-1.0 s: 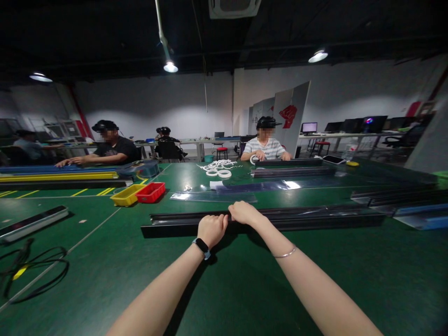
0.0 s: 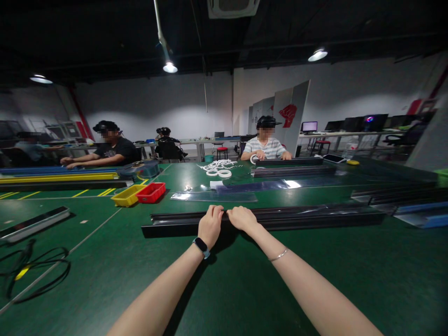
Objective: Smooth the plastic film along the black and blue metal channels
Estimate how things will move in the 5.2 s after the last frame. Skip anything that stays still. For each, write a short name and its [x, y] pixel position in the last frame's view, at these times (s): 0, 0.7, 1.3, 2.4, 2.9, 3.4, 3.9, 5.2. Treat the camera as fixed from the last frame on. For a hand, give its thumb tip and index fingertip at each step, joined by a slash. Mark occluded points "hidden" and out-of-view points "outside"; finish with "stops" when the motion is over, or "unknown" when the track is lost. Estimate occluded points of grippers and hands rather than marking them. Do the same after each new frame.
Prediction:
left hand: [222, 214]/[222, 209] [219, 213]/[220, 203] [223, 215]/[224, 211] [227, 218]/[221, 226] stops

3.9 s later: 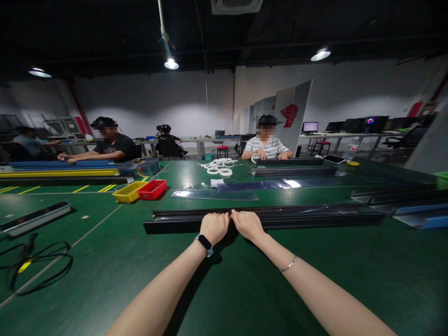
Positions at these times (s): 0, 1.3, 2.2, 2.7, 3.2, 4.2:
right hand: [233, 213]/[236, 219] [234, 212]/[238, 220] [234, 213]/[237, 218] [235, 211]/[238, 218] [232, 214]/[237, 220] [235, 211]/[246, 219]

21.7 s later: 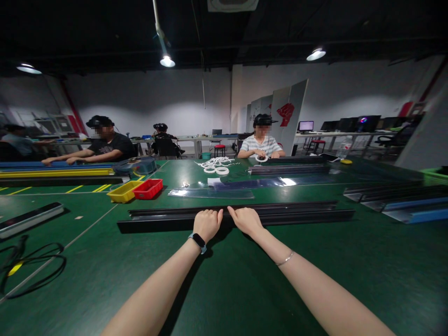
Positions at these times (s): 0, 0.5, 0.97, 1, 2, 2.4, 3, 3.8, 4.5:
right hand: [231, 209]/[238, 219] [232, 209]/[239, 217] [232, 209]/[240, 217] [232, 209]/[240, 217] [223, 210]/[226, 216] [225, 211]/[228, 216] [230, 212]/[232, 215] [236, 208]/[239, 213] [241, 206]/[244, 210]

